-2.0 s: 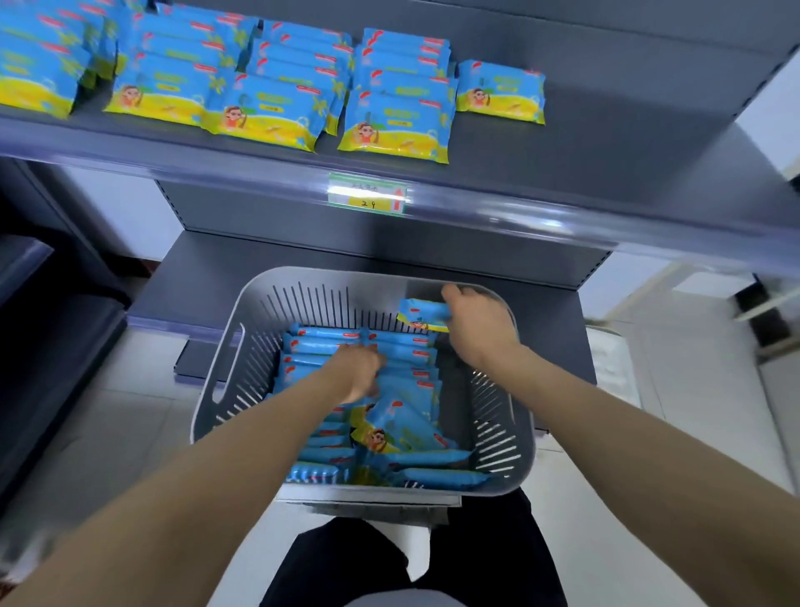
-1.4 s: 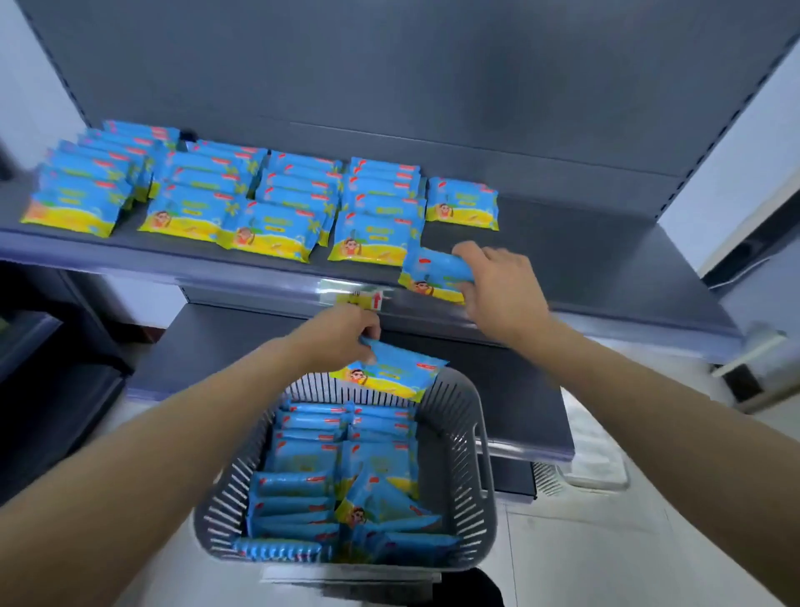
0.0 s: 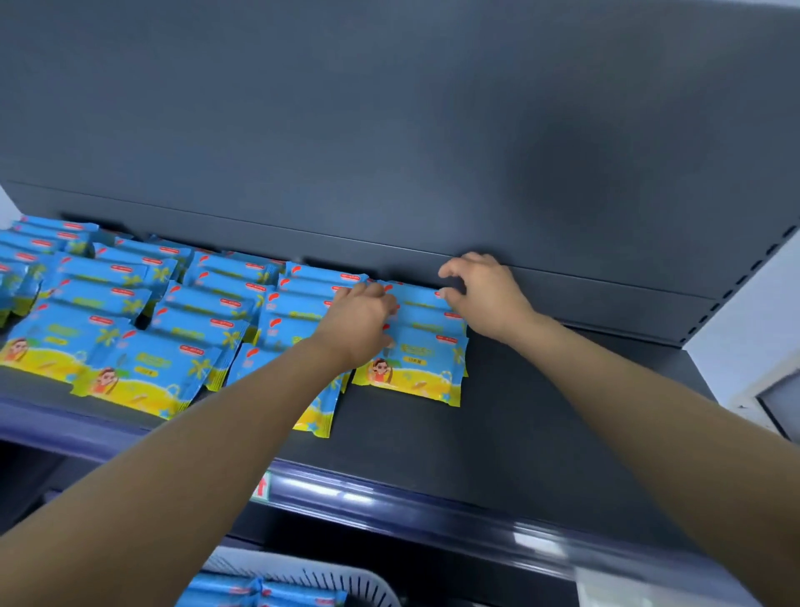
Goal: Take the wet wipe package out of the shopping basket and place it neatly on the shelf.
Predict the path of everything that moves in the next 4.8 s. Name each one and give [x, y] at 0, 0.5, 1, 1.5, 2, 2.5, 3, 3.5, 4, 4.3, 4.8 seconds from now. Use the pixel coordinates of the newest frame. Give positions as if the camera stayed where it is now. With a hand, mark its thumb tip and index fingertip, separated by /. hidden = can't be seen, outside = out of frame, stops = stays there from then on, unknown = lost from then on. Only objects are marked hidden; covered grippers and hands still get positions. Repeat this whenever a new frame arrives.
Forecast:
blue and yellow wet wipe pack: [415, 363] [405, 346] stops
blue and yellow wet wipe pack: outside outside outside outside outside outside [407, 439] [418, 368] [418, 348] stops
blue and yellow wet wipe pack: hidden hidden hidden hidden outside outside outside [373, 440] [402, 395] [399, 402] [399, 402]
left hand: [394, 334]/[396, 303] [281, 390]/[290, 338] outside outside outside outside [242, 579]/[248, 553] [347, 419]/[345, 403] [381, 370]/[385, 341] [367, 368]/[376, 325] [160, 582]/[176, 491]
right hand: [443, 286]/[441, 271] [364, 361]/[366, 317] outside outside outside outside [455, 428]/[438, 390] [429, 372]/[437, 344] [459, 326]/[462, 306] [436, 323]/[441, 283] [248, 560]/[259, 479]

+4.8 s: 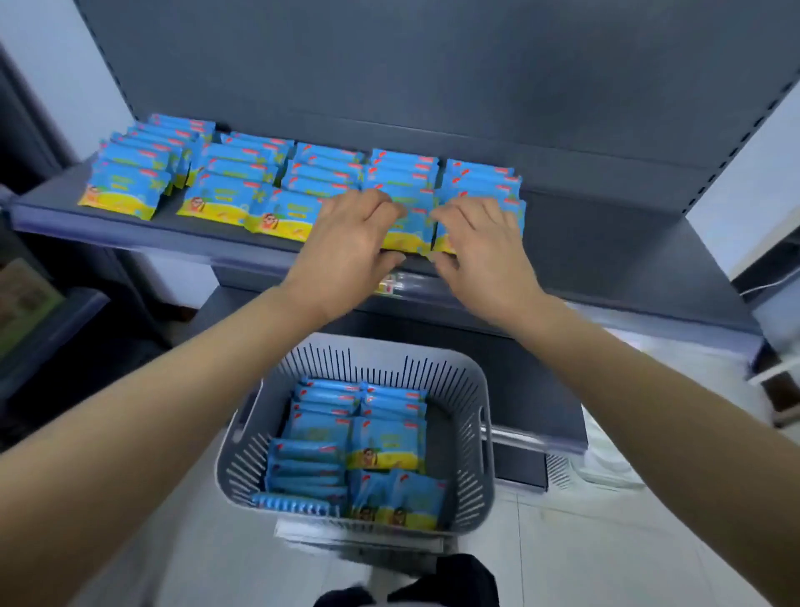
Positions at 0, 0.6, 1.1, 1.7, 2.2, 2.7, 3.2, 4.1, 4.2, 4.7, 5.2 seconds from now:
blue and yellow wet wipe pack: [412, 499] [409, 498] [425, 439] [435, 374] [492, 235] [482, 228] [479, 227] [456, 205] stops
blue and yellow wet wipe pack: [385, 443] [385, 443] [382, 449] [390, 445] [411, 307] [401, 251] [392, 234] [390, 243] stops
blue and yellow wet wipe pack: hidden hidden hidden hidden hidden hidden hidden [362, 422] [362, 422] [369, 439] [375, 334]
blue and yellow wet wipe pack: hidden hidden hidden hidden [319, 432] [319, 432] [319, 432] [319, 432] [319, 432] [324, 434] [327, 373]
left hand: [395, 262]/[395, 221] [329, 438]/[336, 402] [359, 432]/[365, 410] [376, 434]/[376, 419] [388, 301]/[381, 285] [374, 244]/[371, 226] [372, 224]/[370, 207] [344, 375]/[351, 356] [330, 402]/[337, 383] [305, 442]/[312, 431] [312, 358]/[311, 357]
right hand: [437, 257]/[437, 220] [416, 497]/[410, 469] [435, 428]/[434, 420] [448, 362]/[441, 344] [503, 218]/[493, 208] [477, 217]/[477, 193] [481, 205]/[476, 185] [395, 398]/[393, 382] [391, 418]/[391, 401] [390, 444]/[392, 434] [409, 330]/[402, 317]

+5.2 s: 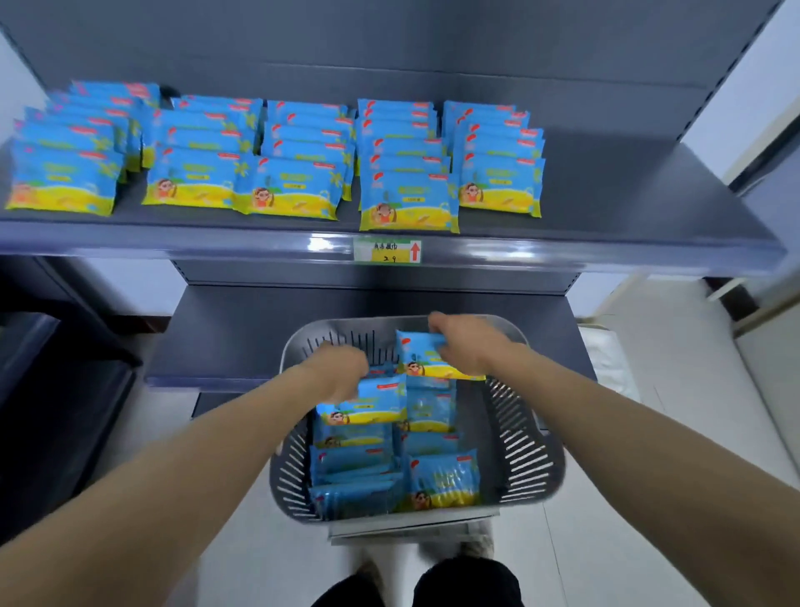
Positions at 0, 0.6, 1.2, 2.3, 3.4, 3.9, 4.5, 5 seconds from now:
blue and yellow wet wipe pack: [435, 355] [381, 224] [284, 243] [310, 242] stops
blue and yellow wet wipe pack: [364, 400] [305, 263] [210, 233] [208, 246] stops
blue and yellow wet wipe pack: hidden [423, 450] [423, 450] [423, 450] [417, 452] [419, 439] [517, 264] [581, 193]
blue and yellow wet wipe pack: hidden [353, 466] [353, 466] [353, 466] [357, 466] [361, 470] [459, 306] [572, 218]
left hand: [350, 388]/[348, 387] [272, 254]/[275, 244] [175, 213]/[185, 203] [265, 244]/[264, 202] [348, 447]/[357, 423] [348, 473]/[355, 453] [443, 299]/[438, 288] [553, 215]/[547, 205]
right hand: [446, 344]/[435, 333] [401, 217]/[378, 192] [298, 236]/[290, 212] [359, 248]/[357, 211] [421, 453]/[420, 422] [448, 440]/[435, 416] [545, 264]/[541, 242] [614, 179]/[599, 164]

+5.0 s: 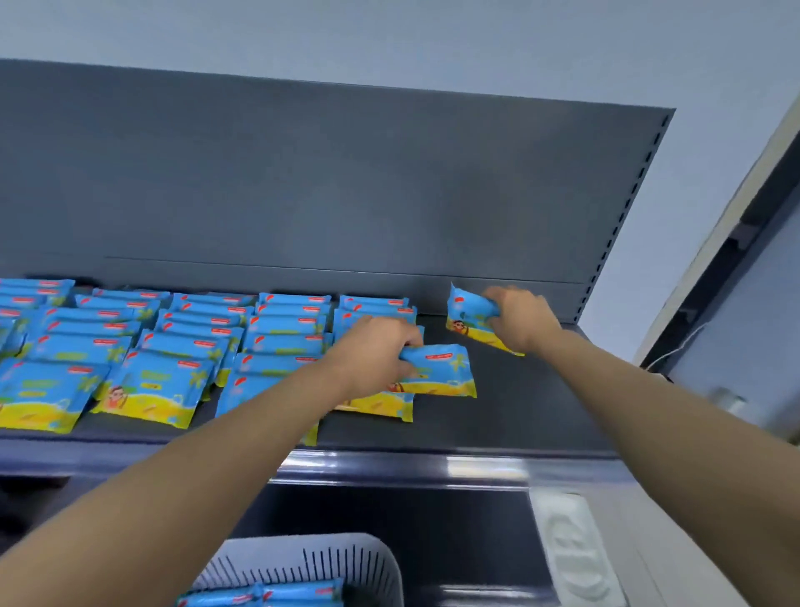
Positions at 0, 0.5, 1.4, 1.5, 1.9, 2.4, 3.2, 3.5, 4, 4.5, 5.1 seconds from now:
blue and yellow wet wipe pack: [481, 320] [448, 310] [463, 317] [463, 317] [463, 317] [463, 317] [463, 317] [463, 317] hidden hidden hidden
blue and yellow wet wipe pack: [435, 370] [454, 337] [379, 387] [376, 395] [377, 407] stops
blue and yellow wet wipe pack: outside outside outside outside outside outside outside [280, 604] [451, 349] [477, 329] [463, 313]
blue and yellow wet wipe pack: hidden hidden hidden hidden hidden outside outside outside [398, 460] [482, 362] [466, 339]
left hand: [413, 368]/[409, 354] [432, 341]/[428, 326] [376, 379]/[377, 354] [376, 381]/[379, 352] [341, 387]/[346, 351] outside/[214, 566] outside outside [375, 449]/[356, 430] [466, 361]/[457, 349] [463, 327]/[457, 321]
right hand: [499, 315]/[485, 298] [464, 297]/[457, 289] [424, 294]/[416, 281] [425, 303]/[418, 289] [392, 349]/[389, 321] [284, 588]/[276, 552] outside [295, 587]/[282, 568] [472, 347]/[458, 326] [482, 328]/[474, 317] [479, 296]/[474, 290]

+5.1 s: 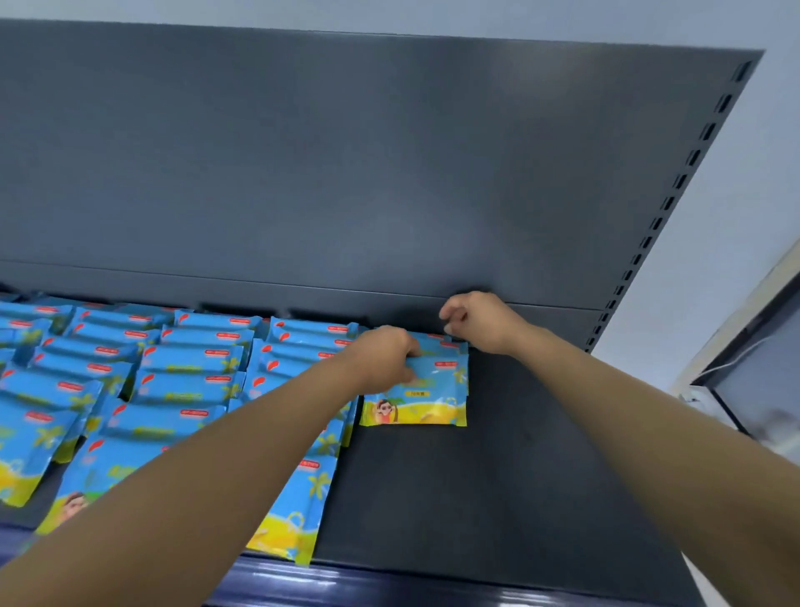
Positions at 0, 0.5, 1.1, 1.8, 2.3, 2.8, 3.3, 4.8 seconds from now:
blue and yellow wet wipe pack: outside outside outside outside outside outside outside [445, 379]
blue and yellow wet wipe pack: hidden hidden hidden outside outside outside outside [406, 434]
left hand: [416, 373]/[412, 361] [391, 337]/[396, 308] outside outside outside outside outside [413, 409]/[419, 392]
right hand: [447, 327]/[443, 317] [429, 313]/[426, 284] [4, 445]/[3, 330] outside outside outside outside [443, 374]/[441, 349]

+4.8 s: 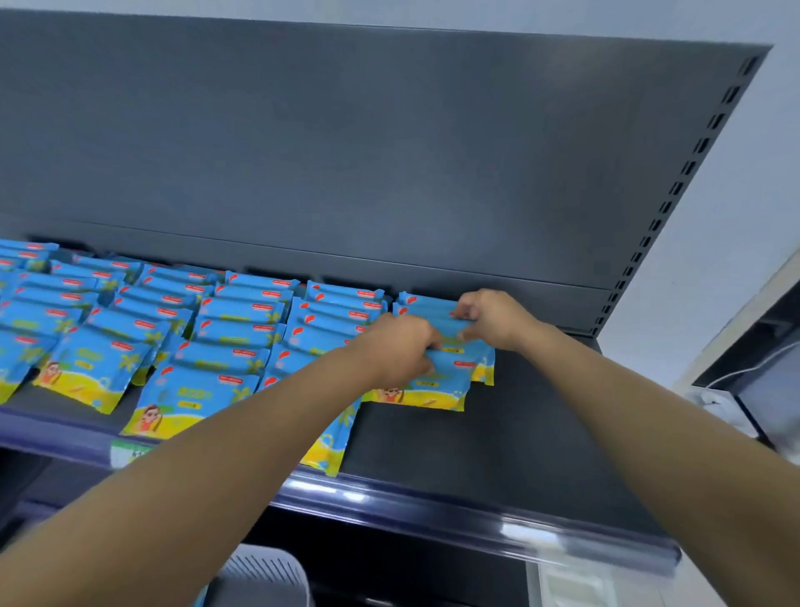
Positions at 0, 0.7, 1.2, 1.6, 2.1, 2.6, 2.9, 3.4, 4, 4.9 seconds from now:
blue and yellow wet wipe pack: [460, 344] [433, 351] [433, 351] [433, 351] [433, 351] [433, 351] [433, 351] [433, 351] hidden hidden
blue and yellow wet wipe pack: outside outside outside outside outside outside [229, 584] [458, 430] [446, 372] [395, 374]
blue and yellow wet wipe pack: outside outside outside outside outside outside outside [311, 513] [410, 438] [410, 427]
left hand: [430, 358]/[436, 346] [388, 350]/[393, 317] [115, 548]/[129, 504] outside outside outside [111, 600]/[92, 591] [289, 499]/[286, 485] [399, 423]/[404, 410] [334, 394]/[342, 351]
right hand: [458, 337]/[458, 316] [433, 325]/[431, 302] [191, 540]/[191, 510] outside outside outside [243, 578]/[252, 542] [452, 425]/[453, 381] [437, 376]/[451, 331] [404, 343]/[406, 308]

